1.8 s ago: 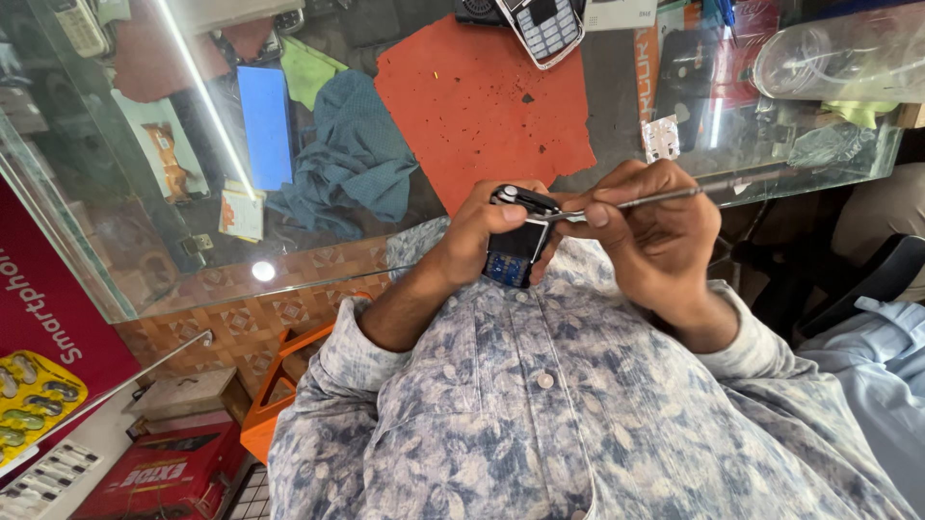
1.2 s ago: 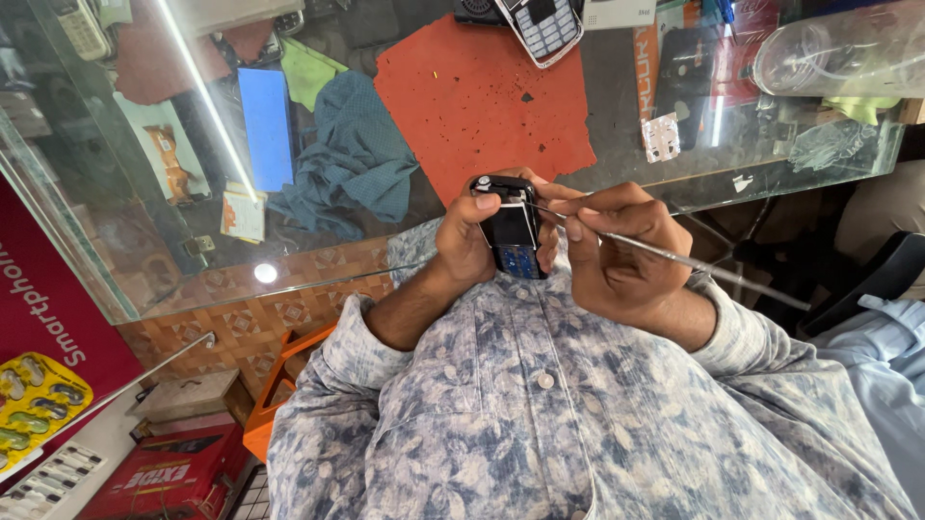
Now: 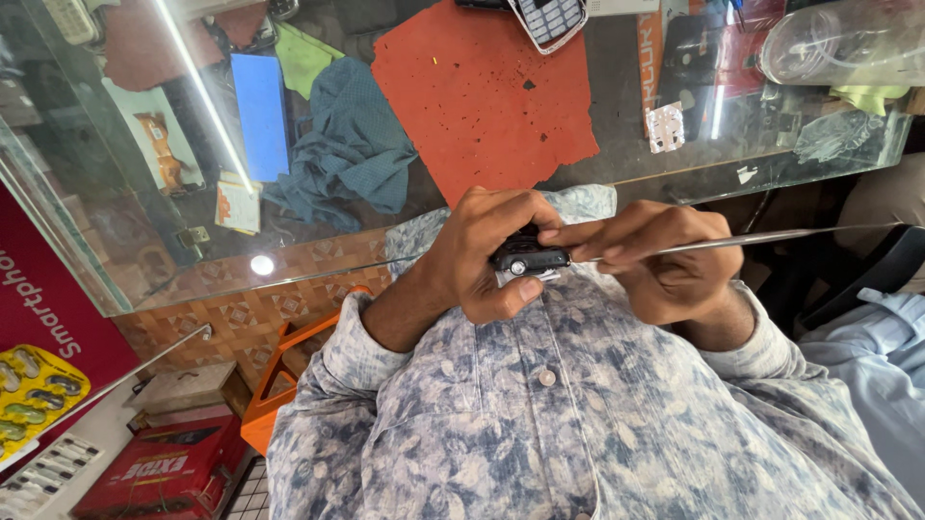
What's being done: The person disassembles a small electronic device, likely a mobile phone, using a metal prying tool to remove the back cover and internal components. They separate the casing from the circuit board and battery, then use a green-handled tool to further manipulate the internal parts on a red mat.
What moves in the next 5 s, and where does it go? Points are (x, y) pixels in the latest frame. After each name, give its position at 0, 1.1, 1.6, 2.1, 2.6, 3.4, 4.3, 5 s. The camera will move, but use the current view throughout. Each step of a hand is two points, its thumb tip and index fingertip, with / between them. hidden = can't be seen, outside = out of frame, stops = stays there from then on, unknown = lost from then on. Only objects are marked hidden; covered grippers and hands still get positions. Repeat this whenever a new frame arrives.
opened black phone body with display: (529, 256) (535, 255) (534, 243) (518, 195) (532, 194) (547, 229) (550, 265) (547, 267)
metal prying tool: (723, 243) (720, 222) (597, 194) (556, 138) (577, 146) (571, 185) (566, 237) (547, 223)
left hand: (535, 281)/(542, 236) (542, 282)/(546, 224) (550, 269)/(541, 205) (518, 239)/(523, 143) (564, 249)/(534, 145) (565, 274)/(532, 177) (567, 309)/(567, 214) (558, 298)/(533, 251)
right hand: (608, 246)/(618, 248) (635, 244)/(635, 238) (567, 249)/(573, 219) (529, 213)/(562, 167) (561, 199)/(561, 153) (567, 222)/(565, 180) (568, 260)/(574, 237) (560, 258)/(579, 238)

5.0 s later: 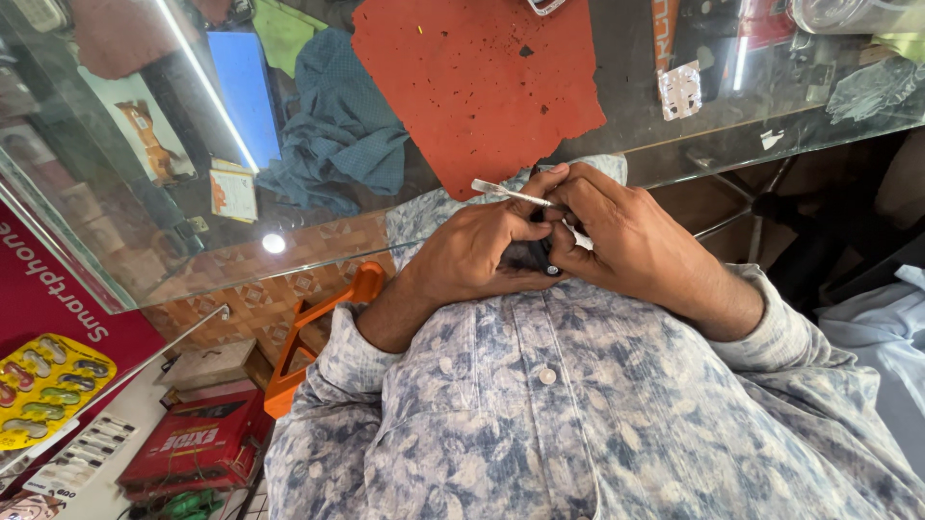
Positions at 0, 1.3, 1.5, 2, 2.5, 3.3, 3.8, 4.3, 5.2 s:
opened black phone body with display: (542, 248) (548, 236) (547, 237) (540, 234) (539, 232) (542, 226) (550, 216) (544, 224) (545, 222)
metal prying tool: (541, 201) (547, 191) (546, 191) (549, 183) (554, 176) (556, 161) (559, 156) (555, 159) (560, 147)
left hand: (556, 280)/(527, 232) (568, 272)/(553, 200) (569, 266)/(554, 203) (557, 270)/(545, 210) (555, 267)/(537, 211) (556, 263)/(547, 191) (567, 256)/(557, 174) (562, 264)/(546, 198) (560, 258)/(540, 201)
right hand: (556, 238)/(576, 216) (565, 231)/(574, 202) (568, 234)/(572, 199) (567, 215)/(576, 200) (574, 206)/(575, 188) (575, 215)/(565, 177) (570, 198)/(576, 175) (575, 203)/(567, 174) (577, 195)/(574, 184)

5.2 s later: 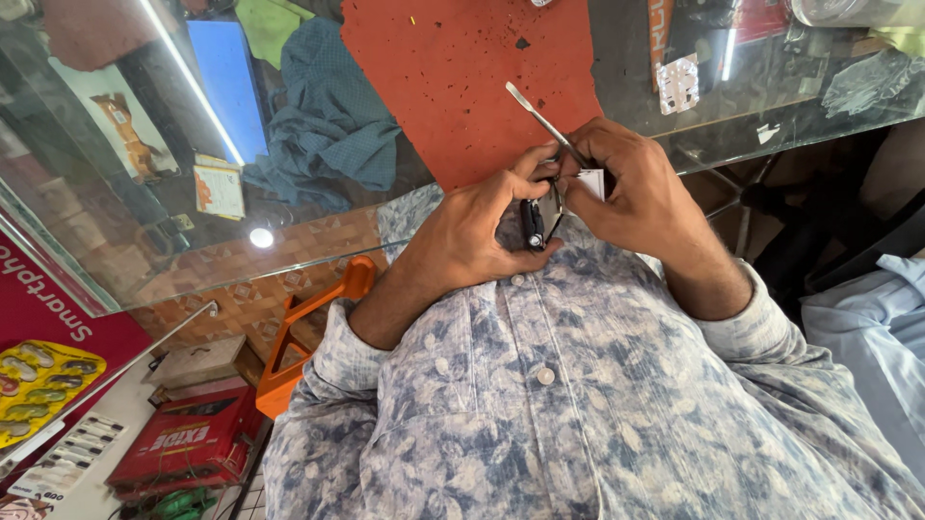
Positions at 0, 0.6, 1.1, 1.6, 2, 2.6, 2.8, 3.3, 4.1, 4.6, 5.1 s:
opened black phone body with display: (542, 214) (546, 186) (555, 173) (572, 202) (594, 230) (604, 229) (601, 216) (597, 161) (606, 229) (544, 161) (592, 130)
metal prying tool: (558, 136) (561, 116) (596, 107) (649, 116) (674, 121) (686, 101) (713, 92) (723, 64) (735, 80) (704, 55) (782, 43)
left hand: (558, 250)/(538, 192) (532, 184)/(534, 158) (517, 169)/(525, 149) (527, 195)/(538, 168) (543, 225)/(555, 194) (540, 220)/(556, 190) (540, 217)/(553, 183) (564, 227)/(551, 131) (577, 283)/(584, 218) (563, 214)/(548, 149) (577, 233)/(505, 94)
right hand: (575, 185)/(572, 174) (577, 169)/(569, 159) (591, 158)/(598, 140) (626, 186)/(625, 151) (678, 215)/(645, 185) (698, 217)/(645, 187) (702, 208)/(657, 165) (666, 152)/(653, 108) (663, 175)/(651, 152) (762, 108)/(643, 104) (717, 119)/(682, 101)

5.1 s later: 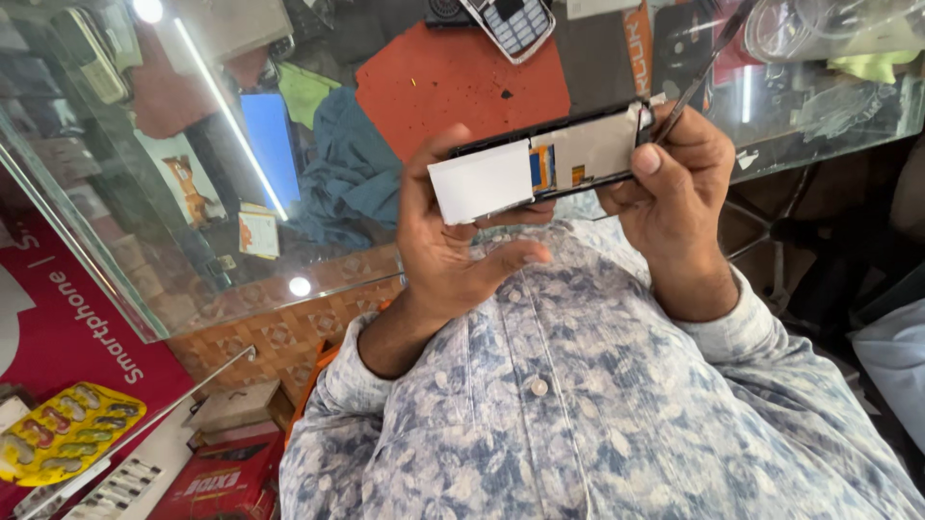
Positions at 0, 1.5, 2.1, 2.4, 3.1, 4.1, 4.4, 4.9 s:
opened black phone body with display: (543, 163) (514, 131) (531, 133) (535, 130) (536, 134) (531, 164) (542, 165) (552, 176)
metal prying tool: (695, 84) (635, 211) (600, 217) (602, 216) (602, 220) (639, 188) (608, 175) (550, 117)
left hand: (536, 250)/(466, 137) (529, 184)/(469, 142) (540, 184)/(494, 151) (543, 184)/(498, 151) (543, 187)/(500, 156) (542, 228)/(477, 159) (541, 233)/(480, 156) (551, 246)/(493, 168)
right hand: (651, 149)/(624, 136) (636, 196)/(648, 193) (590, 213)/(581, 185) (591, 211)/(584, 184) (588, 211)/(583, 187) (609, 143)/(599, 128) (578, 144)/(575, 105) (533, 117)/(533, 107)

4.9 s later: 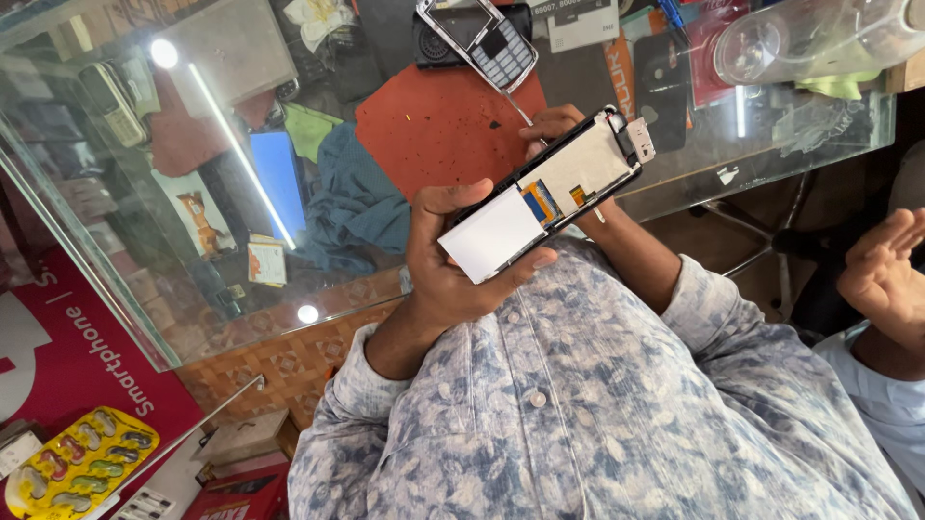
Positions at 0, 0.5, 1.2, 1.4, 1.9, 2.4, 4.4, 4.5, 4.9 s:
opened black phone body with display: (541, 196) (577, 202) (794, 262) (797, 254) hidden hidden hidden hidden hidden
metal prying tool: (543, 142) (548, 143) (541, 159) (539, 157) (561, 139) (525, 92) (626, 46) stops
silver phone front casing: (476, 33) (476, 33) (476, 33) (476, 33) (476, 33) (481, 49) (508, 161) (513, 160) (529, 176)
phone keypad: (502, 56) (502, 56) (502, 56) (502, 56) (502, 56) (510, 73) (497, 199) (501, 198) (509, 215)
left hand: (544, 262)/(484, 191) (583, 276)/(530, 195) (777, 295)/(796, 221) (776, 280)/(801, 210) (695, 230)/(703, 191) (446, 109)/(427, 93) (506, 176)/(514, 145) (509, 175)/(518, 146) (528, 191)/(540, 160)
right hand: (527, 142)/(527, 133) (527, 136)/(523, 131) (531, 142)/(521, 118) (529, 133)/(513, 118) (549, 109)/(540, 98) (494, 102)/(509, 50) unknown

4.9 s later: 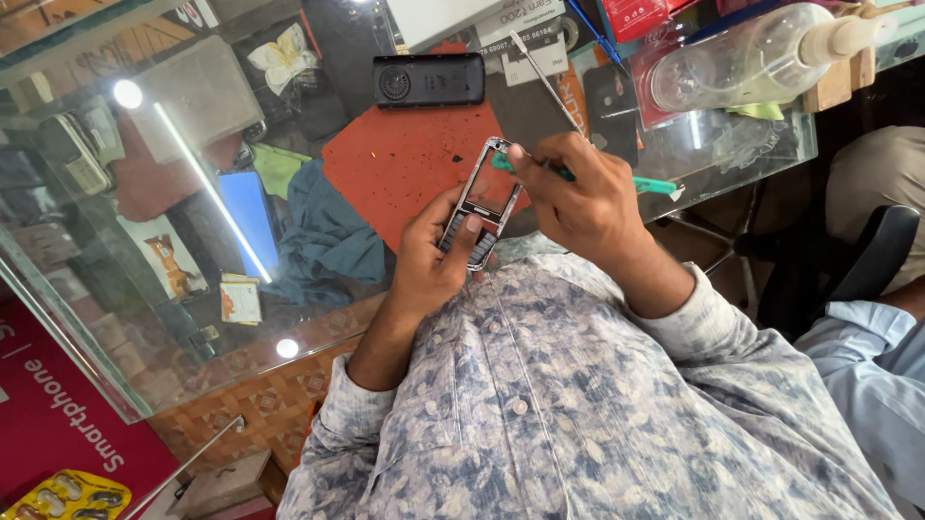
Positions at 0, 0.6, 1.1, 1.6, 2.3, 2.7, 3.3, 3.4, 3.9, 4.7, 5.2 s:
silver phone front casing: (481, 202) (493, 196) (496, 210) (463, 191) (469, 165) (484, 164) (499, 162) (500, 163) (537, 136) (501, 137) (389, 60)
phone keypad: (467, 240) (468, 231) (489, 245) (467, 224) (478, 187) (494, 187) (489, 206) (484, 206) (457, 153) (500, 182) hidden
green-handled brush: (585, 173) (564, 164) (550, 166) (541, 176) (527, 196) (552, 195) (543, 224) (538, 225) (550, 205) (538, 207) (569, 201)
left hand: (477, 217)/(487, 187) (481, 221)/(481, 178) (481, 244)/(484, 178) (448, 190)/(478, 157) (443, 182)/(454, 154) (473, 178)/(466, 145) (486, 201)/(484, 131) (483, 204)/(484, 137) (440, 146)/(466, 132) (481, 181)/(492, 164) (384, 107)/(377, 90)
right hand: (521, 170)/(509, 153) (528, 166)/(533, 159) (519, 172)/(515, 161) (494, 180)/(511, 143) (495, 196)/(500, 191) (517, 194)/(525, 165) (535, 197)/(522, 189) (527, 195)/(518, 187) (550, 174)/(550, 166) (537, 178)/(530, 173) (555, 167)/(550, 156)

